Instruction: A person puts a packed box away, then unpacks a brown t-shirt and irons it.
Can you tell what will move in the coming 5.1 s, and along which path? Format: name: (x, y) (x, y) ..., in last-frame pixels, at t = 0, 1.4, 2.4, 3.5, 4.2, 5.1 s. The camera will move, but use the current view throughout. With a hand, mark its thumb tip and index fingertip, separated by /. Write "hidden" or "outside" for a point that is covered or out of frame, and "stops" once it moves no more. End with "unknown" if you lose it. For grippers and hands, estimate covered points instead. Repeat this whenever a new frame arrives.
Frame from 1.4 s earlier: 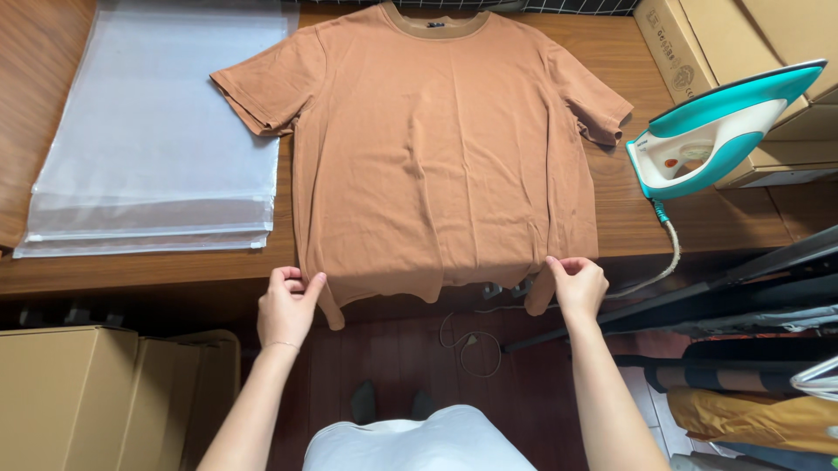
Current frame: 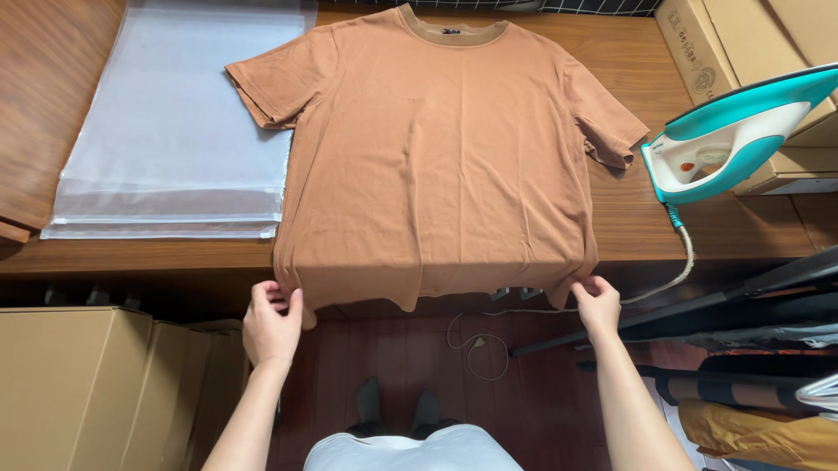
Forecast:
brown t-shirt: (439, 164) (444, 189) (426, 181) (444, 148) (451, 144) (456, 164)
left hand: (292, 296)/(274, 291) (268, 315)/(255, 305) (353, 111)/(340, 84) (363, 72)/(352, 50) (411, 136)/(408, 104) (339, 154)/(339, 125)
right hand: (564, 282)/(573, 278) (616, 296)/(622, 291) (517, 124)/(528, 105) (525, 75)/(534, 63) (418, 124)/(417, 104) (566, 170)/(575, 152)

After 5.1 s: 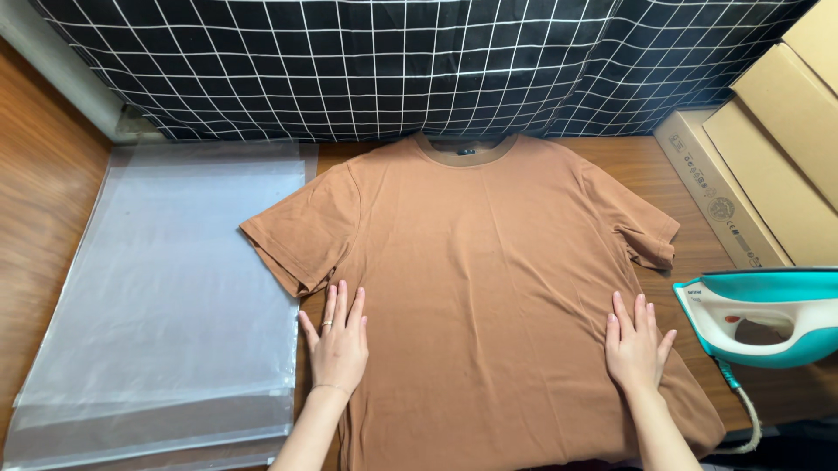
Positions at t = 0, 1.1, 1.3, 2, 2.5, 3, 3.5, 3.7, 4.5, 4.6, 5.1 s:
brown t-shirt: (484, 314) (492, 312) (502, 297) stops
teal and white iron: (766, 314) (766, 314) (766, 314) (766, 314) (772, 318) (730, 342) (389, 271) (333, 260) (384, 245) (397, 240) (404, 232)
left hand: (360, 325)/(358, 293) (414, 421)/(398, 380) (392, 429)/(373, 388) (375, 422)/(364, 382) (315, 384)/(312, 352) (293, 282)/(279, 264) (297, 274)/(284, 250) (290, 276)/(280, 251) (284, 280)/(275, 253) (283, 280)/(274, 254) (342, 228)/(335, 199)
right hand: (607, 322)/(612, 298) (592, 402)/(593, 370) (655, 410)/(660, 379) (740, 347)/(833, 359) (795, 295)/(786, 306) (734, 319)/(726, 338) (373, 247)/(387, 235) (304, 232)/(318, 209) (354, 205)/(371, 190) (370, 197)/(386, 183) (382, 187)/(399, 177)

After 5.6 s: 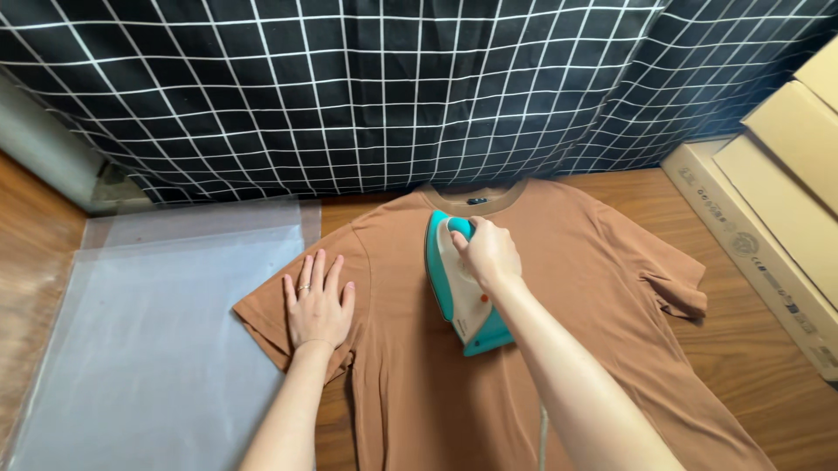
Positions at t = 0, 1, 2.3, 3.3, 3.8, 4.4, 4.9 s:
brown t-shirt: (524, 353) (524, 353) (495, 338) (515, 356) stops
teal and white iron: (466, 283) (598, 258) (593, 255) (591, 254) (638, 267) (723, 291) (721, 291)
left hand: (346, 287)/(336, 259) (340, 290)/(333, 264) (539, 258)/(535, 234) (540, 256)/(535, 234) (538, 257)/(532, 235) (538, 257)/(534, 232) (430, 339)/(429, 309)
right hand: (449, 236)/(464, 224) (591, 211)/(603, 205) (700, 234)/(710, 265) (607, 231)/(622, 199) (666, 246)/(664, 208) (755, 271)/(753, 238) (737, 277)/(743, 259)

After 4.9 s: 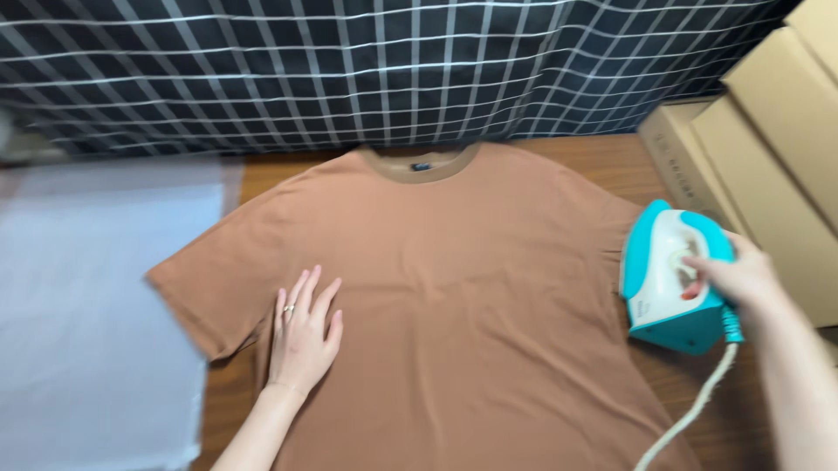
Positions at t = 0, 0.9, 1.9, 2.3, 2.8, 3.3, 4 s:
teal and white iron: (674, 277) (318, 412) (437, 381) (529, 368) (586, 355) (584, 360) (552, 395)
left hand: (333, 314)/(334, 283) (257, 366)/(260, 331) (260, 359)/(270, 328) (257, 364)/(268, 331) (259, 365)/(271, 332) (256, 365)/(270, 332) (266, 440)/(265, 401)
right hand: (684, 264)/(696, 244) (254, 434)/(283, 381) (399, 372)/(422, 325) (516, 355)/(530, 316) (588, 338)/(597, 304) (583, 347)/(596, 318) (522, 390)/(535, 358)

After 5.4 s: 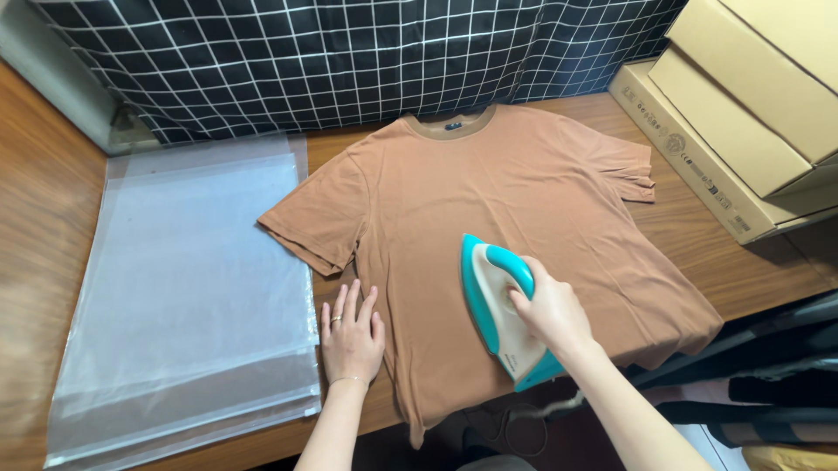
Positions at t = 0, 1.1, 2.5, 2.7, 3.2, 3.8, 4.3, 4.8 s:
brown t-shirt: (498, 268) (498, 268) (498, 268) (498, 268) (493, 260) (479, 235) (467, 210) (468, 212)
teal and white iron: (508, 311) (684, 285) (773, 276) (782, 277) (756, 280) stops
left hand: (372, 319)/(371, 293) (367, 319)/(369, 293) (367, 316)/(370, 289) (369, 314)/(368, 291) (422, 302)/(412, 270) (405, 248)/(396, 223) (391, 210)/(384, 188) (392, 232)/(383, 209)
right hand: (508, 294)/(515, 264) (708, 269)/(708, 255) (763, 297)/(766, 298) (753, 299)/(782, 316) (562, 264)/(575, 238) (537, 214)/(546, 196) (520, 184)/(530, 167) (529, 184)/(537, 170)

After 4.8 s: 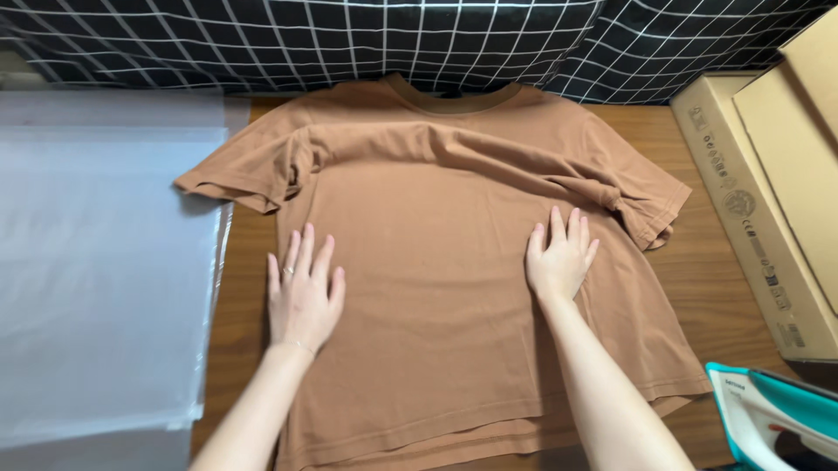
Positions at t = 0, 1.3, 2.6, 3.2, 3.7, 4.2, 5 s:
brown t-shirt: (445, 262) (453, 302) stops
teal and white iron: (779, 421) (779, 421) (652, 416) (320, 449) (357, 436) (401, 421) (599, 419)
left hand: (335, 277)/(329, 244) (274, 446)/(285, 405) (281, 448)/(271, 401) (267, 443)/(263, 395) (267, 442)/(275, 396) stops
right hand: (534, 233)/(549, 215) (621, 448)/(644, 444) (672, 435)/(674, 430) (265, 454)/(295, 393) (316, 432)/(338, 373) (378, 415)/(396, 360) (619, 401)/(625, 358)

